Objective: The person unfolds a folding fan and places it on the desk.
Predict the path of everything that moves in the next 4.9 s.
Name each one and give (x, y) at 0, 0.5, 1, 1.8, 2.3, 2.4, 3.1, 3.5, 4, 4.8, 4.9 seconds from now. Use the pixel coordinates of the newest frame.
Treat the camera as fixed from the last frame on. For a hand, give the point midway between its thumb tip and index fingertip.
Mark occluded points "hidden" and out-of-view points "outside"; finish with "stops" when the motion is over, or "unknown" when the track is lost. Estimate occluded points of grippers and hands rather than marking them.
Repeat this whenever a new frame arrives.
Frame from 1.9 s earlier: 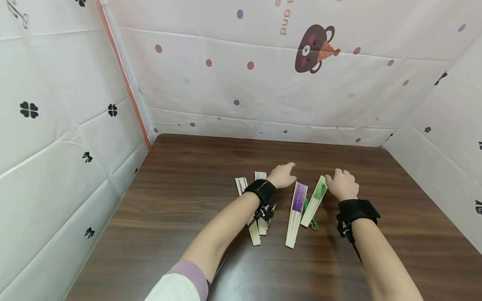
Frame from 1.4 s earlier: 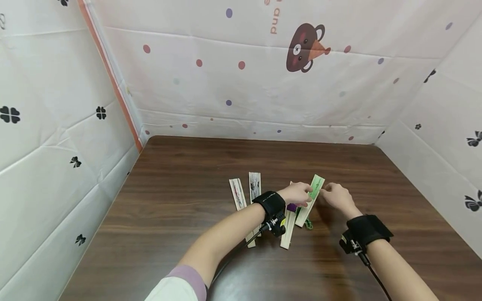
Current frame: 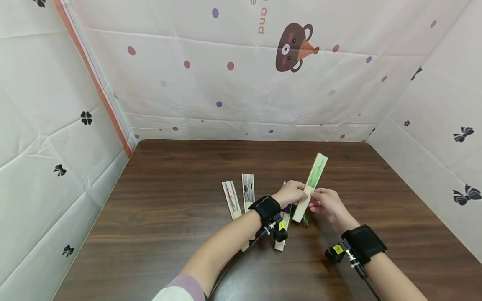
green folding fan: (310, 188) (304, 176) (292, 174) (288, 170) (287, 167) (286, 167) (286, 166) (286, 165) (288, 163) (290, 160) (290, 159)
left hand: (311, 198) (304, 181) (292, 177) (286, 179) (280, 176) (279, 176) (274, 179) (274, 181) (274, 180) (272, 177) (271, 176)
right hand: (313, 195) (309, 181) (297, 179) (294, 182) (298, 182) (298, 182) (303, 183) (306, 183) (311, 185) (315, 187) (316, 187)

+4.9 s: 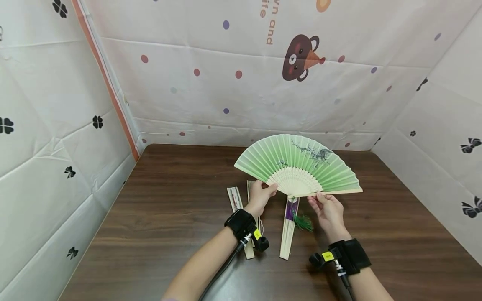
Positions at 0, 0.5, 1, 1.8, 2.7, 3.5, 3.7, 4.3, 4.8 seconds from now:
green folding fan: (296, 166) (296, 161) (315, 155) (320, 172) stops
purple folding fan: (289, 224) (289, 224) (289, 224) (289, 224) (289, 224) (289, 224) (289, 224) (288, 221) (291, 210)
left hand: (277, 183) (276, 182) (278, 167) (275, 177) (279, 163) (284, 212) (286, 217) (289, 221) (294, 208)
right hand: (322, 194) (322, 194) (341, 183) (345, 192) (346, 178) (307, 211) (304, 217) (299, 218) (300, 208)

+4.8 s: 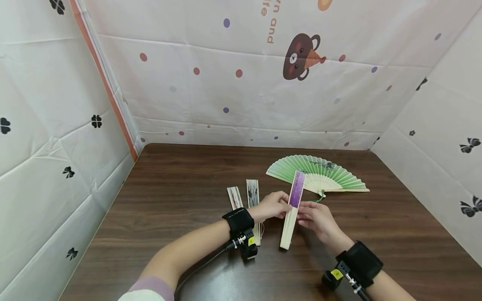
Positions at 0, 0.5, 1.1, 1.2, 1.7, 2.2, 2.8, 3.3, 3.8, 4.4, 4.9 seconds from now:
purple folding fan: (292, 210) (293, 195) (290, 192) (290, 192) (290, 188) (291, 184) (291, 180) (292, 177) (293, 172) (294, 166) (295, 163)
left hand: (295, 208) (293, 195) (288, 194) (287, 194) (284, 193) (281, 191) (277, 187) (274, 186) (270, 185) (268, 182) (267, 181)
right hand: (301, 208) (300, 195) (297, 195) (297, 195) (302, 194) (307, 193) (314, 192) (319, 193) (326, 193) (330, 194) (330, 195)

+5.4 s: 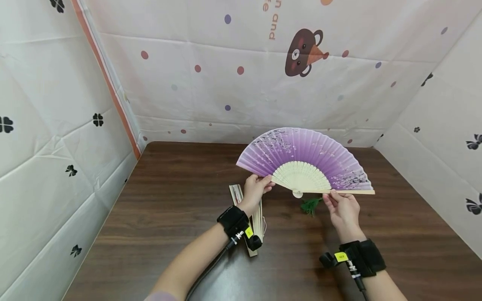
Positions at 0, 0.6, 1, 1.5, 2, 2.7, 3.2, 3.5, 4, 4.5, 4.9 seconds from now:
purple folding fan: (302, 161) (351, 169) (372, 195) (374, 216) (370, 219) (368, 225) stops
white folding fan with flowers and bird: (258, 216) (258, 216) (258, 216) (258, 216) (258, 216) (258, 216) (258, 216) (258, 216) (258, 216) (260, 208) (259, 204)
left hand: (273, 177) (299, 178) (312, 205) (316, 230) (312, 238) (302, 219) (265, 186) (255, 195) (254, 201) (260, 205) (262, 208)
right hand: (339, 191) (395, 201) (413, 223) (417, 242) (416, 247) (430, 232) unknown

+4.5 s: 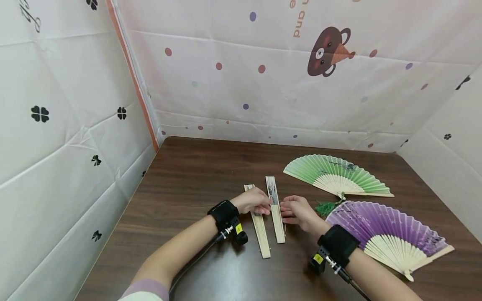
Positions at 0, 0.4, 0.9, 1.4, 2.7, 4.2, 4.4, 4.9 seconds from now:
white folding fan with flowers and bird: (275, 209) (274, 206) (278, 197) (289, 192) (297, 185) (300, 175) (301, 173) (303, 170)
left hand: (274, 206) (276, 209) (280, 198) (286, 193) (286, 190) (279, 185) stops
right hand: (284, 203) (284, 203) (284, 196) (293, 192) (306, 196) (324, 193) (326, 193) (330, 192)

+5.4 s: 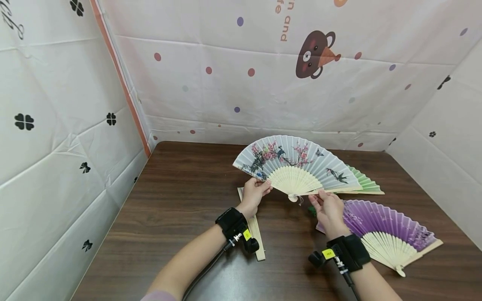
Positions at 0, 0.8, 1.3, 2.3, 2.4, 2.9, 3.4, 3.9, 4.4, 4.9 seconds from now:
white folding fan with flowers and bird: (294, 166) (285, 155) (255, 148) (239, 165) stops
white folding fan with red markings: (253, 224) (253, 224) (253, 224) (253, 224) (253, 224) (253, 224) (253, 224) (253, 226) (250, 229) (257, 212)
left hand: (271, 182) (261, 174) (233, 166) (217, 177) (217, 177) (220, 182) (238, 211) (247, 225) (251, 230) (257, 216)
right hand: (324, 191) (314, 182) (284, 167) (264, 175) (264, 174) (276, 177) (267, 207) (258, 224) (254, 228) (262, 213)

